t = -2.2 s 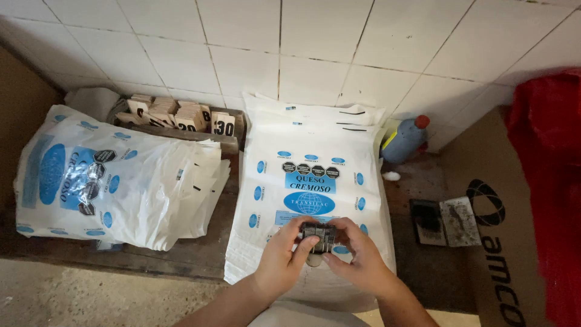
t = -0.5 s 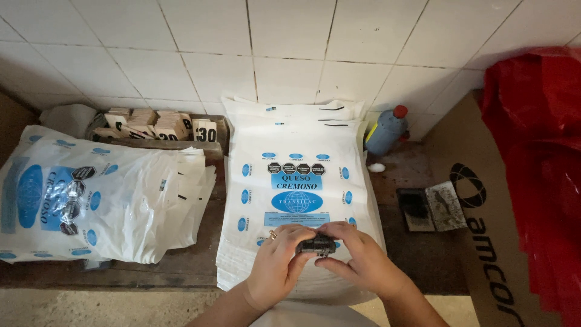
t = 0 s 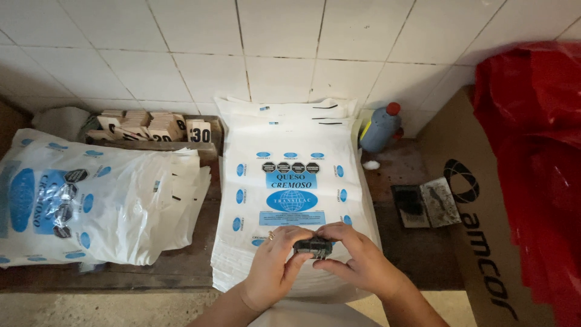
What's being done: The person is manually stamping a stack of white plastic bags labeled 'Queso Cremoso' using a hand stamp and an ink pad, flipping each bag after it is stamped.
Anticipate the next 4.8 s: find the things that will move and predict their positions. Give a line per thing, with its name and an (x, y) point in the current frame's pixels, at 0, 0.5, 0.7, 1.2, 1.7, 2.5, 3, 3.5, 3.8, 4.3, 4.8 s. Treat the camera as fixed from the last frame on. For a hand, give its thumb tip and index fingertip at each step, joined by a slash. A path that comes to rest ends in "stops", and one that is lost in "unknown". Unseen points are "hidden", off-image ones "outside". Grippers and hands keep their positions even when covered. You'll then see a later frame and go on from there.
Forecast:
hand stamp with red-tipped handle: (313, 247) (321, 256) (344, 280) (417, 251) (414, 257) stops
flat wooden slat: hidden hidden hidden hidden hidden hidden hidden (131, 129) (174, 120) (184, 120) (192, 119)
loose pile of Queso Cremoso bags: (93, 202) (93, 202) (93, 202) (93, 202) (93, 202) (81, 210) (82, 215) stops
left hand: (307, 253)/(311, 234) (316, 258)/(322, 242) (341, 286)/(347, 269) (310, 231)/(308, 191) (307, 233)/(302, 192) (133, 240)/(137, 216) (139, 173)/(139, 148) (116, 150)/(142, 143) (154, 118)/(164, 110) (187, 125)/(208, 96) (262, 196)/(271, 178)
right hand: (317, 267)/(321, 232) (334, 274)/(335, 243) (352, 305)/(327, 246) (402, 257)/(425, 240) (398, 232)/(410, 205) (332, 236)/(333, 213) (332, 235)/(333, 213) (331, 236)/(333, 214) (329, 235)/(334, 215) (330, 239)/(334, 214) (381, 124)/(413, 95)

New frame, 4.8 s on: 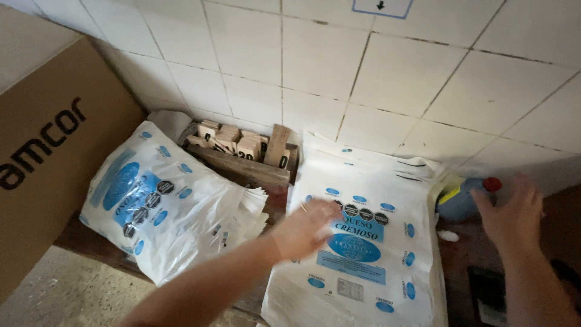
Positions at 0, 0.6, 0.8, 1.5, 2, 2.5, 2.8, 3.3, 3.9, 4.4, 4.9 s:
blue-grey ink bottle with yellow label: (463, 200) (487, 196) (479, 223) (471, 318) outside outside outside outside (462, 320) (456, 311) (454, 306)
red bottle cap with applicator stick: (491, 184) (508, 193) (530, 216) (516, 312) outside outside outside outside (515, 326) (543, 320) outside
left hand: (332, 237)/(344, 220) (358, 284)/(370, 262) (399, 292)/(402, 245) outside/(470, 279) outside/(483, 306) outside/(482, 314) outside/(470, 297) outside/(466, 299) outside/(461, 289) outside/(454, 281) outside/(451, 277)
right hand: (475, 195)/(521, 174) (469, 201)/(518, 193) (471, 231)/(524, 221) (490, 301)/(509, 304) outside/(506, 310) outside outside outside/(513, 318) outside/(494, 317) outside/(517, 302) outside

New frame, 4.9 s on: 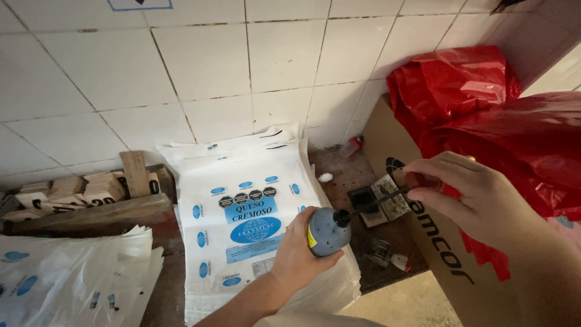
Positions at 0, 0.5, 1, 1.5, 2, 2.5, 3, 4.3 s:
blue-grey ink bottle with yellow label: (327, 232) (326, 231) (327, 231) (326, 231) (327, 232) (326, 231) (326, 231) (236, 228)
red bottle cap with applicator stick: (419, 182) (422, 190) (421, 193) (430, 189) (432, 190) (427, 189) (430, 190) (399, 183)
left hand: (342, 254)/(318, 211) (340, 254)/(317, 210) (341, 253)/(317, 210) (341, 254)/(317, 209) (342, 255)/(319, 211) (341, 255)/(317, 210) (340, 253)/(317, 210) (262, 244)/(217, 212)
right hand: (416, 198)/(403, 171) (427, 210)/(408, 186) (429, 211)/(409, 189) (439, 207)/(421, 185) (440, 209)/(423, 187) (435, 205)/(419, 185) (436, 204)/(421, 188) (397, 188)/(395, 177)

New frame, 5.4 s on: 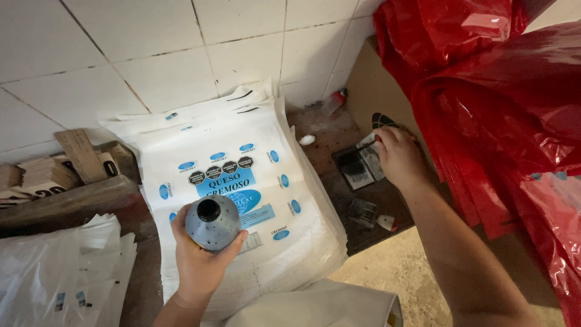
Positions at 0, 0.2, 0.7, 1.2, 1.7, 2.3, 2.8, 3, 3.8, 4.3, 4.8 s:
blue-grey ink bottle with yellow label: (212, 223) (214, 222) (218, 225) (230, 225) (255, 227) (263, 227) (265, 226) (267, 225) (281, 241) (277, 238) (278, 233)
red bottle cap with applicator stick: (379, 139) (372, 145) (369, 147) (384, 136) (325, 198) (274, 221) (285, 211) (288, 212) (306, 237) (300, 231) (299, 218)
left hand: (244, 236)/(191, 206) (245, 237)/(193, 205) (250, 239)/(197, 206) (256, 241)/(207, 206) (275, 247)/(240, 203) (284, 250)/(249, 204) (278, 243)/(249, 205) (278, 246)/(254, 203) (285, 262)/(273, 216) (286, 260)/(267, 213) (295, 253)/(266, 207)
right hand: (379, 143)/(375, 134) (372, 148)/(368, 138) (370, 150)/(366, 140) (380, 143)/(383, 121) (326, 215)/(313, 183) (283, 220)/(266, 222) (280, 222)/(289, 202) (283, 227)/(287, 198) (291, 231)/(311, 225) (308, 243)/(299, 227) (289, 256)/(294, 202)

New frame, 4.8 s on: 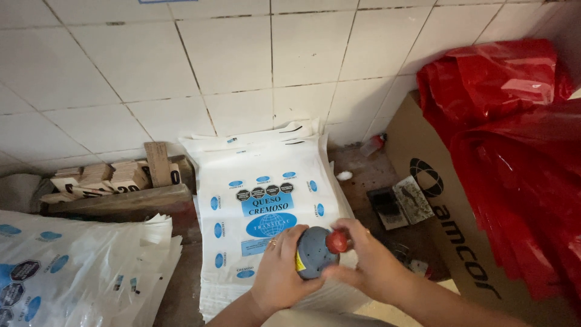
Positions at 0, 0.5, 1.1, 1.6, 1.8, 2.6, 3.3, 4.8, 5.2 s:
hand stamp with red-tipped handle: (409, 261) (409, 261) (409, 261) (409, 261) (409, 261) (409, 261) (406, 262) (392, 192) (390, 190)
blue-grey ink bottle with yellow label: (316, 253) (357, 162) (354, 142) (350, 147) stops
red bottle cap with applicator stick: (338, 242) (372, 141) (362, 122) (359, 126) stops
left hand: (330, 275)/(308, 228) (307, 266)/(295, 224) (294, 266)/(280, 233) (286, 267)/(270, 233) (287, 267)/(273, 235) (294, 284)/(291, 257) (284, 295)/(288, 278) stops
right hand: (326, 274)/(334, 227) (347, 173)/(367, 145) (356, 134)/(369, 117) (371, 142)/(374, 138) (373, 149)/(372, 133) (380, 159)/(385, 142) (417, 283)/(425, 273) (399, 192)/(400, 175) (396, 192)/(397, 174)

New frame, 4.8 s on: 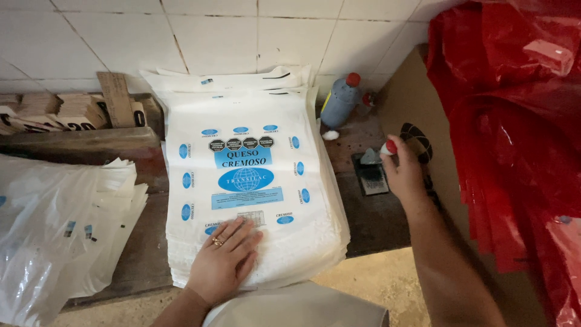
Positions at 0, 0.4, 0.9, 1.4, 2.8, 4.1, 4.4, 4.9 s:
hand stamp with red-tipped handle: (378, 155) (376, 154) (380, 162) (270, 192) (326, 184) (303, 213) (264, 203) (285, 184)
left hand: (254, 252)/(261, 235) (253, 252)/(260, 236) (252, 252)/(257, 237) (285, 251)/(279, 213) (247, 257)/(250, 240) (219, 213)/(212, 212) (210, 207)/(213, 201) (229, 235)/(227, 204)
right hand: (384, 156)/(389, 138) (381, 156)/(385, 136) (393, 166)/(405, 146) (281, 195)/(284, 172) (347, 185)/(359, 162) (327, 213)/(334, 186) (276, 204)/(279, 181) (303, 183)/(314, 158)

